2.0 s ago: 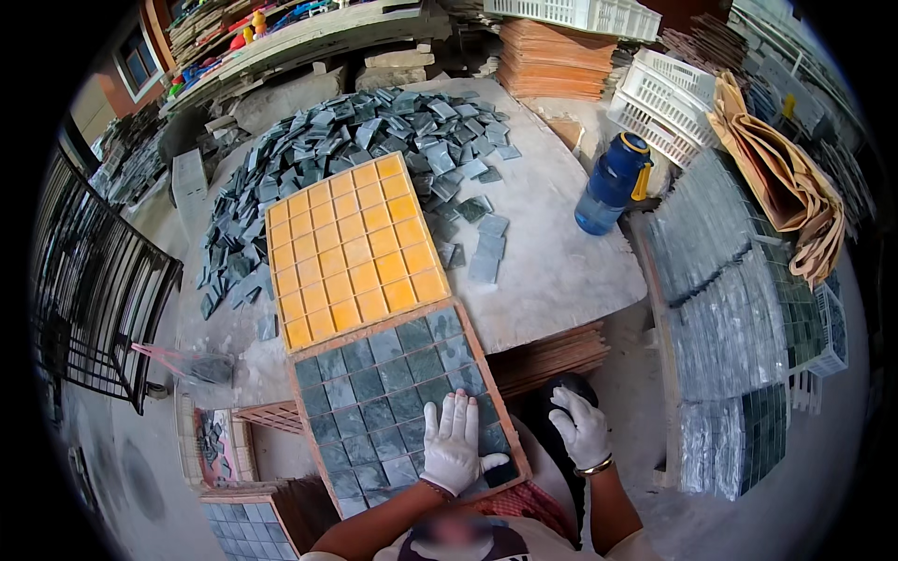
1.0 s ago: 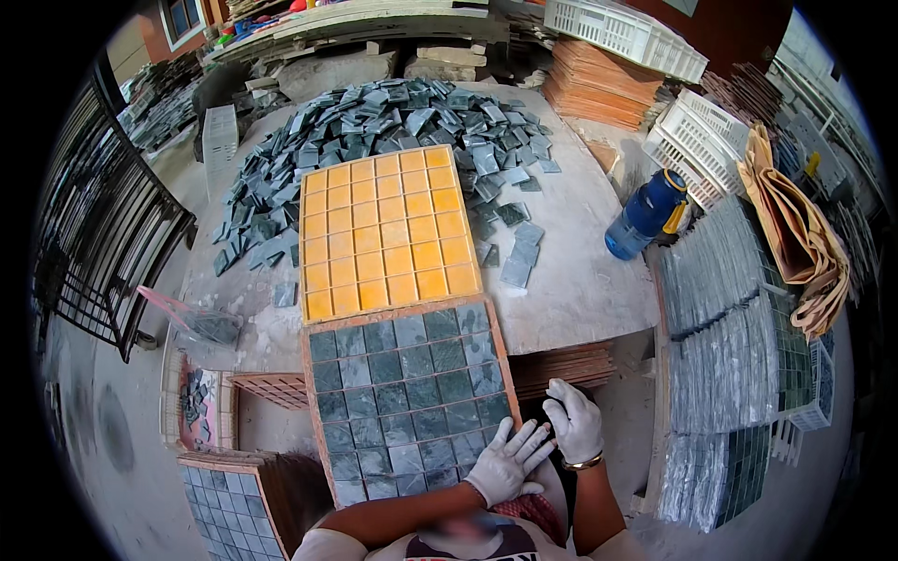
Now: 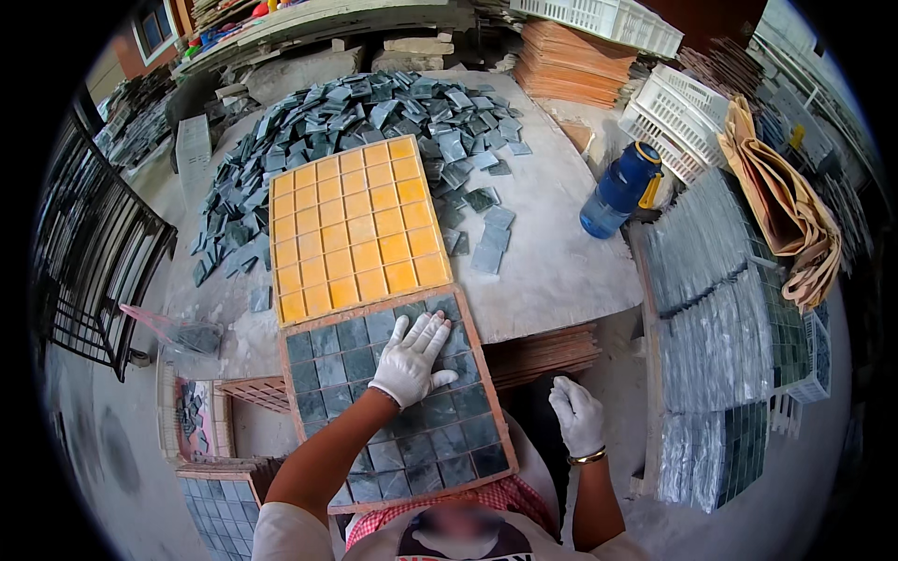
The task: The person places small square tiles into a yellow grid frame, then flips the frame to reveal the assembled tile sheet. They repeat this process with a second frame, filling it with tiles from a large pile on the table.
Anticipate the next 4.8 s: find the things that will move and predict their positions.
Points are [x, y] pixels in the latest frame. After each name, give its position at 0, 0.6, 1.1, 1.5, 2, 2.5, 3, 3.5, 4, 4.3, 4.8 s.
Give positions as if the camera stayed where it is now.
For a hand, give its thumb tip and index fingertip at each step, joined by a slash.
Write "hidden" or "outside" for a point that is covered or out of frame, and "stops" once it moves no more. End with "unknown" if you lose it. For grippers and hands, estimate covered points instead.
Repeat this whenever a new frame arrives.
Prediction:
brown grid tray filled with green tiles: [393, 400] [393, 400] [393, 400] [393, 400] [393, 400] [393, 400] [397, 404] [373, 414] [247, 491] [209, 537] [206, 526]
left hand: [455, 375]/[444, 322] [410, 501]/[379, 445] [535, 493]/[546, 440] [391, 504]/[354, 456] [416, 496]/[394, 456] [365, 451]/[335, 410] [389, 489]/[359, 445] [310, 431]/[330, 428] [272, 517]/[284, 516] outside outside
right hand: [552, 395]/[560, 378] [539, 393]/[544, 379] [554, 390]/[555, 376] [559, 383]/[559, 370] [544, 373]/[543, 358] [545, 396]/[546, 385] [540, 423]/[535, 415] [524, 416]/[522, 437] [374, 441]/[414, 435] [258, 469]/[268, 461] [261, 483]/[271, 467]

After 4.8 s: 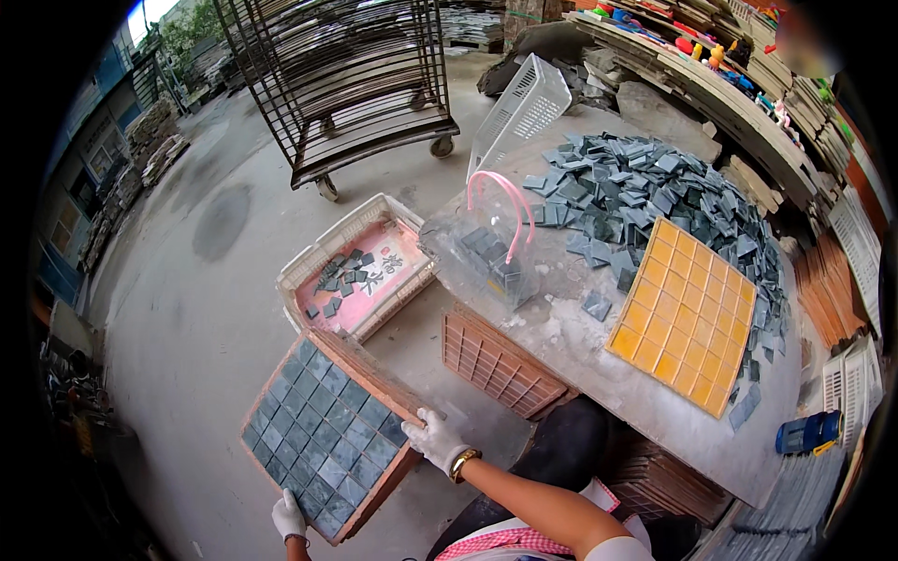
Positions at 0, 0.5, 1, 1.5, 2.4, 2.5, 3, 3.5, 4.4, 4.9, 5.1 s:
brown grid tray filled with green tiles: [326, 435] [344, 420] stops
yellow grid frame: [686, 316] [686, 316] [687, 309] [663, 398] [628, 449] [632, 431] [668, 440] [667, 440] [626, 434] stops
left hand: [283, 488]/[293, 510] [269, 481]/[261, 504] [599, 337]/[583, 314] [553, 411]/[544, 401] [523, 460]/[514, 463] [537, 438]/[525, 436] unknown
right hand: [402, 423]/[416, 413] [531, 420]/[518, 416] [705, 389]/[713, 392] [689, 479]/[675, 484] [648, 525]/[642, 524] [659, 502]/[647, 506] [652, 495]/[646, 496] [653, 500]/[649, 498] [646, 512]/[638, 513] [698, 471]/[689, 470] [751, 371]/[747, 367]

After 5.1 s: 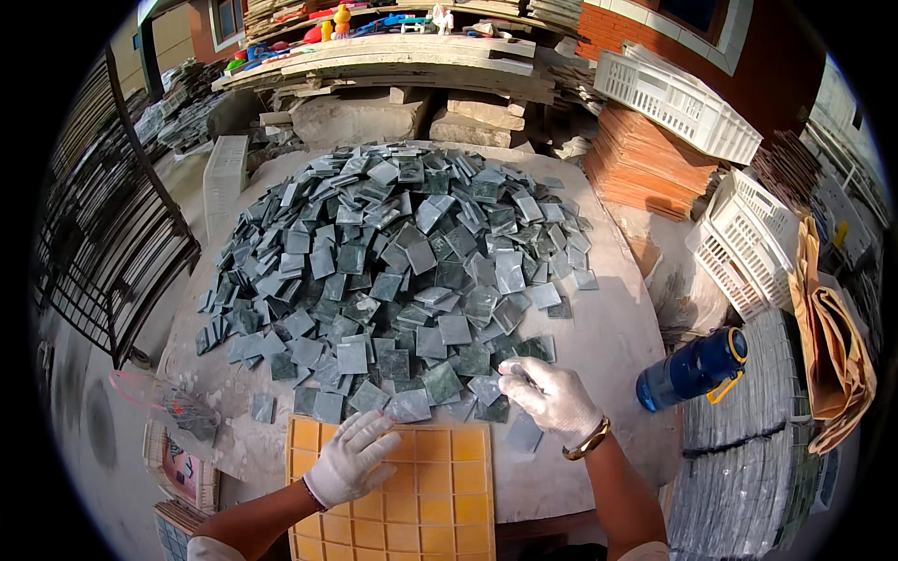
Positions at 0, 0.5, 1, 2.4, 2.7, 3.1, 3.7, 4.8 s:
yellow grid frame: [393, 498] [402, 523] [348, 537] hidden hidden hidden hidden hidden
pile of loose green square tiles: [397, 273] [397, 273] [397, 273] [375, 285] [378, 261] [379, 265] [378, 241] [385, 256]
left hand: [388, 465]/[395, 436] [320, 505]/[285, 481] outside [259, 210]/[271, 220] [340, 158]/[340, 160] [361, 171]/[361, 179] [368, 245]/[363, 217] [385, 199]/[381, 196]
right hand: [502, 382]/[505, 371] [467, 380]/[469, 362] [489, 354]/[490, 346] [449, 156]/[446, 154] [440, 163]/[455, 162] [431, 173]/[428, 169] [372, 255]/[391, 223] [404, 213]/[431, 205]

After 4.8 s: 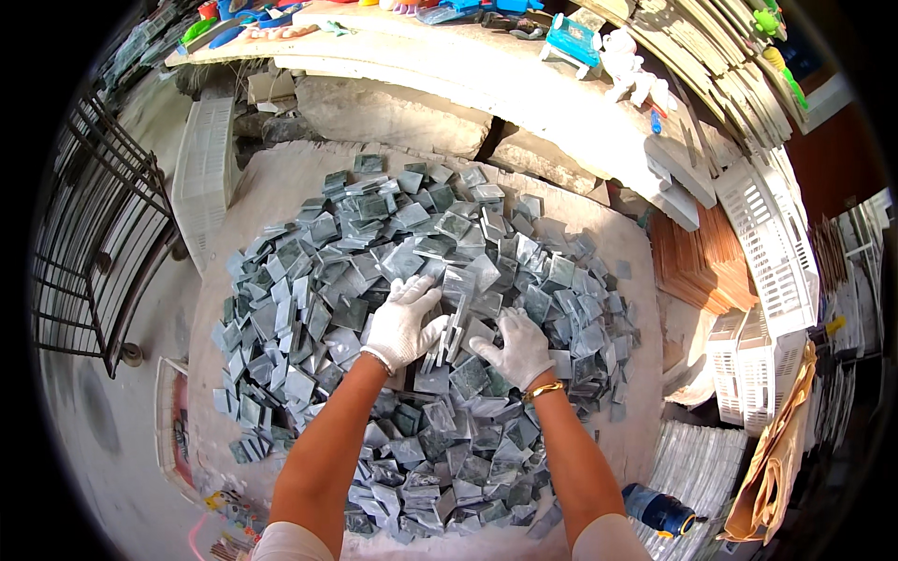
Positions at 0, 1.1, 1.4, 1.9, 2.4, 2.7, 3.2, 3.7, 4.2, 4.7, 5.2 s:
pile of loose green square tiles: [428, 344] [399, 354] [401, 348] [390, 353] [391, 356] [392, 358] [413, 341] [437, 337] [449, 340] [451, 355] [448, 387]
left hand: [448, 320]/[436, 292] [265, 313]/[260, 291] [291, 279]/[293, 260] [316, 366]/[316, 330] [404, 496]/[392, 458] [400, 525]/[389, 494] [281, 395]/[261, 368] [543, 302]/[545, 263] [584, 276]/[572, 260] [560, 369]/[556, 357] [520, 480]/[523, 453]
right hand: [470, 340]/[499, 320] [372, 311]/[381, 277] [327, 271]/[343, 248] [336, 370]/[362, 342] [415, 493]/[409, 449] [465, 524]/[460, 482] [429, 329]/[448, 284] [612, 320]/[614, 316] [592, 320]/[603, 309] [553, 405]/[558, 382] [491, 519]/[511, 469]

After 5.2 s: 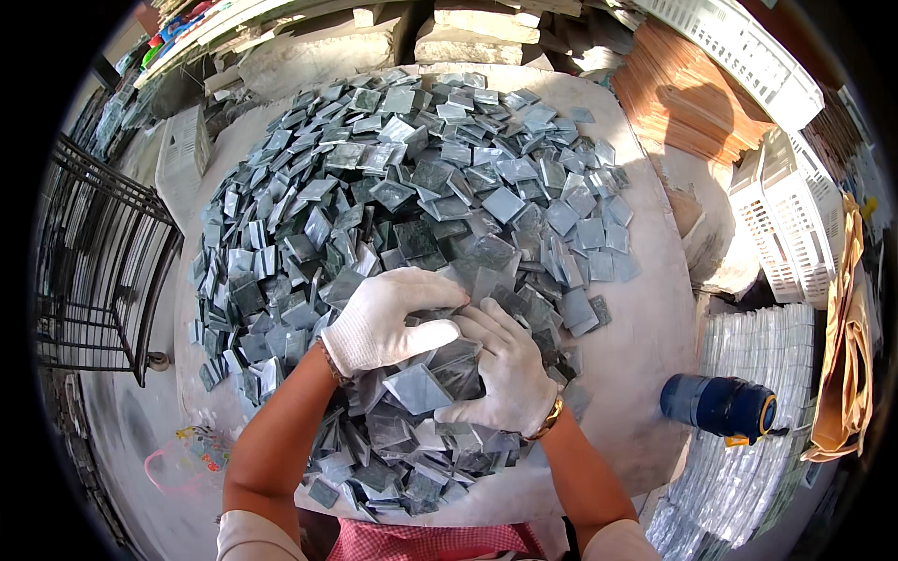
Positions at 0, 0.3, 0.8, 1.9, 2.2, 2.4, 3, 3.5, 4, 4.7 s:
yellow grid frame: [250, 552] [250, 552] [250, 552] [285, 550] [276, 560] outside outside [423, 555] outside outside
pile of loose green square tiles: [407, 273] [407, 288] [383, 273] [375, 279] [375, 279] [375, 279] [375, 279] [375, 279] [385, 272] [367, 287]
left hand: [455, 333]/[460, 296] [453, 392]/[456, 347] [422, 452]/[391, 399] outside outside outside outside/[365, 553] [368, 536]/[375, 529] [338, 450]/[308, 424] [420, 495]/[410, 469]
right hand: [439, 414]/[458, 332] [443, 460]/[469, 387] [505, 435]/[540, 401] [347, 538]/[346, 520] [308, 544]/[322, 526] outside/[382, 559] outside outside/[518, 551] [469, 470]/[497, 434] [410, 483]/[415, 459]

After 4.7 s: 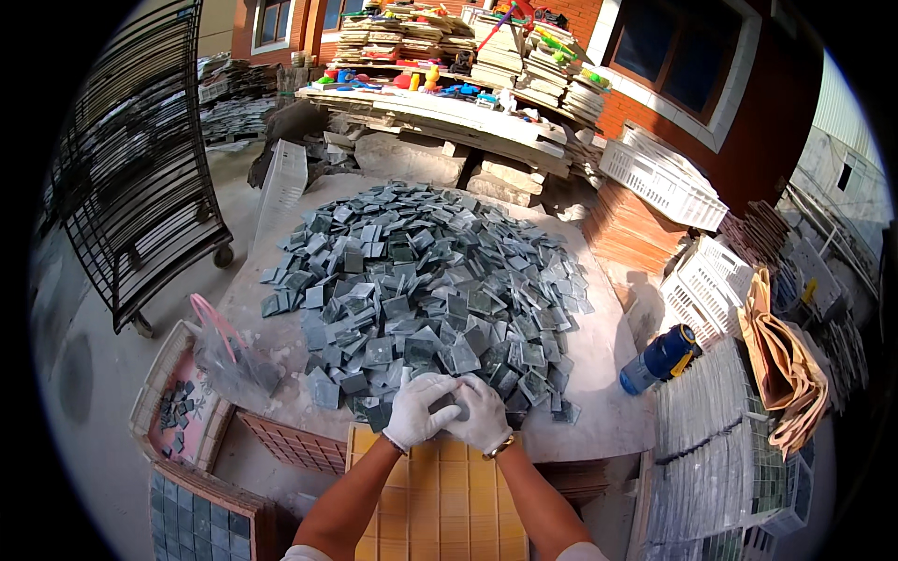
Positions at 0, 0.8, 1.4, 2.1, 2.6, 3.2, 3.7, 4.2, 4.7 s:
pile of loose green square tiles: [428, 295] [432, 302] [433, 316] stops
gray-green square tile: hidden hidden hidden [398, 497] [397, 534] outside stops
dark green square tile: hidden hidden hidden [491, 491] [498, 512] outside outside outside outside
left hand: [457, 413]/[454, 386] [439, 430]/[433, 394] [396, 518]/[395, 496] [399, 515]/[392, 483] [396, 549]/[390, 520] outside/[348, 555] outside/[350, 560] outside outside/[349, 554]
right hand: [441, 418]/[454, 388] [440, 451]/[447, 410] [479, 534]/[482, 523] [484, 503]/[498, 473] [493, 530]/[501, 495] outside/[529, 559] outside outside outside/[497, 560]

